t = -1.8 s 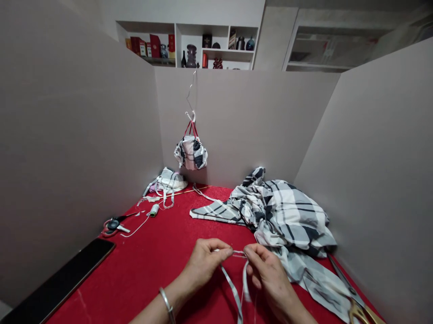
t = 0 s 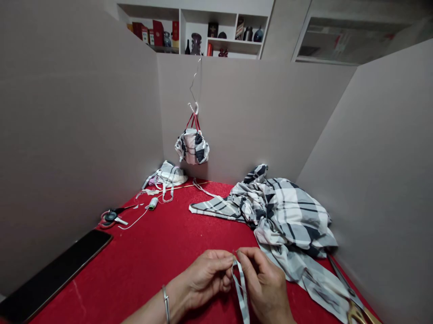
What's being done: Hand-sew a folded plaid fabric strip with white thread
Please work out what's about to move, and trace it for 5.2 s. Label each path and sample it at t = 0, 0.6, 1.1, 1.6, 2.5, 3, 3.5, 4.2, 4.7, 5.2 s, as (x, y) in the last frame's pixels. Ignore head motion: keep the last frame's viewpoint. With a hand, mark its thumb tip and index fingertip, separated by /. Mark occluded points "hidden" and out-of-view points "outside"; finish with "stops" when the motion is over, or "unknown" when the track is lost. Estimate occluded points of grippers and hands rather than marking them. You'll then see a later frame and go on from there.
narrow plaid fabric strip: (240, 288) (240, 291) (241, 293) (242, 295) (229, 302) (219, 281) (218, 281) (212, 283) (216, 284) (219, 278)
needle with white thread: (236, 255) (235, 255) (236, 256) (237, 256) (237, 269) (257, 240) (230, 274) (226, 265) (226, 256) (220, 268)
left hand: (235, 259)/(232, 269) (235, 257)/(233, 269) (236, 257)/(234, 271) (237, 259)/(234, 272) (237, 266)/(237, 280) (221, 241)/(222, 249) (222, 239)/(225, 239) (222, 244)/(225, 251) (227, 249)/(235, 249) (216, 230)/(227, 245)
right hand: (243, 254)/(238, 257) (240, 254)/(237, 259) (241, 256)/(238, 260) (241, 256)/(237, 262) (238, 264)/(239, 272) (299, 250)/(295, 249) unknown

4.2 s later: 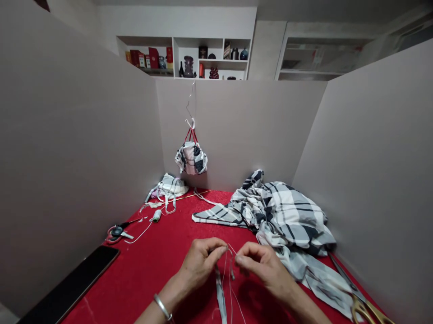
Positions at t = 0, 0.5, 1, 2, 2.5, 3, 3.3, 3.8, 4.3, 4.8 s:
narrow plaid fabric strip: (219, 284) (224, 285) (226, 279) (215, 279) (220, 287) (225, 284) (226, 288) (227, 297) (231, 292) (227, 290)
needle with white thread: (231, 265) (231, 258) (226, 270) (220, 259) (227, 272) (229, 260) (231, 262) (236, 270) (257, 247) (277, 247)
left hand: (226, 247)/(230, 253) (231, 251)/(238, 251) (220, 234)/(231, 249) (218, 234)/(214, 245) (230, 248)/(232, 254) (231, 253)/(231, 255) (233, 253)/(235, 260) (238, 263)/(240, 268) (237, 259)/(234, 264) (233, 255)/(231, 261)
right hand: (236, 255)/(238, 264) (227, 258)/(225, 247) (238, 246)/(229, 233) (240, 258)/(239, 262) (231, 255)/(233, 267) (238, 252)/(238, 263) (242, 245)/(240, 259) (237, 244)/(243, 260) (275, 222)/(272, 228) (305, 223)/(308, 229)

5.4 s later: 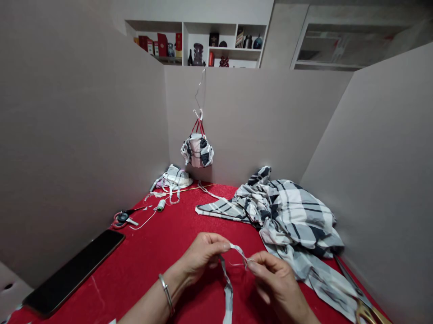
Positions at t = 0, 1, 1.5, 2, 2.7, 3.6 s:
narrow plaid fabric strip: (227, 283) (226, 285) (231, 286) (239, 287) (237, 286) (247, 291)
needle with white thread: (240, 264) (249, 257) (249, 247) (251, 252) (254, 252) (270, 254)
left hand: (233, 245)/(231, 250) (234, 244)/(237, 250) (232, 241)/(222, 249) (231, 240)/(223, 248) (231, 241)/(224, 252) (237, 290)/(232, 268)
right hand: (249, 261)/(250, 269) (256, 256)/(263, 269) (261, 246)/(263, 254) (262, 248)/(265, 257) (267, 248)/(271, 260) (287, 241)/(293, 253)

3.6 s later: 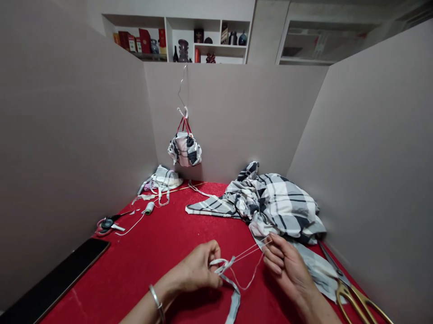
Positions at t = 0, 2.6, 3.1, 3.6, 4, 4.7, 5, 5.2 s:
narrow plaid fabric strip: (233, 286) (214, 288) (209, 281) (208, 286) (209, 287) (219, 283) (206, 278) (203, 241)
needle with white thread: (256, 248) hidden hidden (250, 290) (240, 290) (257, 289) (275, 301) (286, 300)
left hand: (223, 286)/(218, 265) (221, 259)/(220, 259) (218, 254)/(218, 255) (222, 261)/(225, 262) (222, 273)/(227, 274) (224, 248)/(217, 264) (221, 266)/(216, 264) (204, 249)/(199, 250)

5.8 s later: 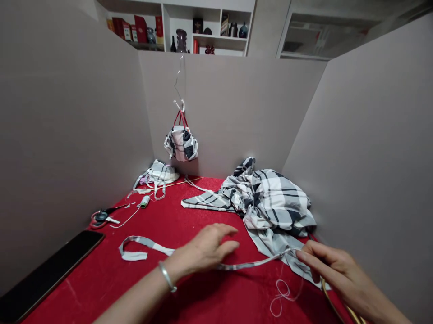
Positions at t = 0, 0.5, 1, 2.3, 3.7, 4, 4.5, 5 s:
narrow plaid fabric strip: (169, 252) (178, 258) (175, 253) (178, 251) (174, 251) (167, 251) (170, 255) (193, 272)
needle with white thread: (281, 290) (278, 286) (273, 282) (275, 280) (281, 289) (282, 293) (272, 298) (260, 308)
left hand: (235, 246)/(240, 235) (239, 254)/(238, 269) (233, 250)/(229, 251) (231, 252)/(227, 250) (237, 256)/(234, 262) (237, 259)/(236, 262) (227, 243)/(225, 250) (221, 250)/(230, 255)
right hand: (299, 250)/(314, 273) (291, 251)/(296, 264) (286, 260)/(281, 261) (285, 261)/(283, 266) (291, 263)/(290, 274) (292, 262)/(292, 274) (284, 267)/(285, 283) (280, 273)/(281, 291)

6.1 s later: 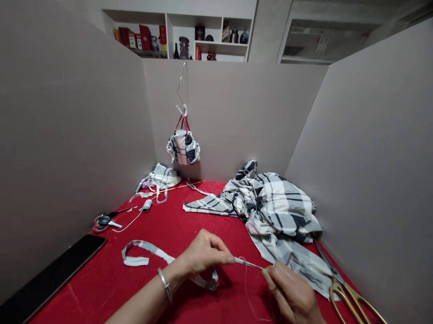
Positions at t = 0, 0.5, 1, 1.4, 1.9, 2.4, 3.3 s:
needle with white thread: (248, 293) (255, 301) (232, 261) (227, 255) (226, 253) (227, 252) (231, 255)
left hand: (236, 263)/(232, 264) (224, 248)/(224, 252) (223, 247)/(223, 249) (227, 247)/(227, 250) (226, 246)/(227, 248) (226, 247)/(226, 248) (225, 249)/(228, 253)
right hand: (271, 277)/(266, 287) (300, 272)/(288, 262) (237, 264)/(239, 277) (228, 258)/(222, 258) (230, 262)/(223, 251) (229, 262)/(223, 252) (233, 262)/(233, 242)

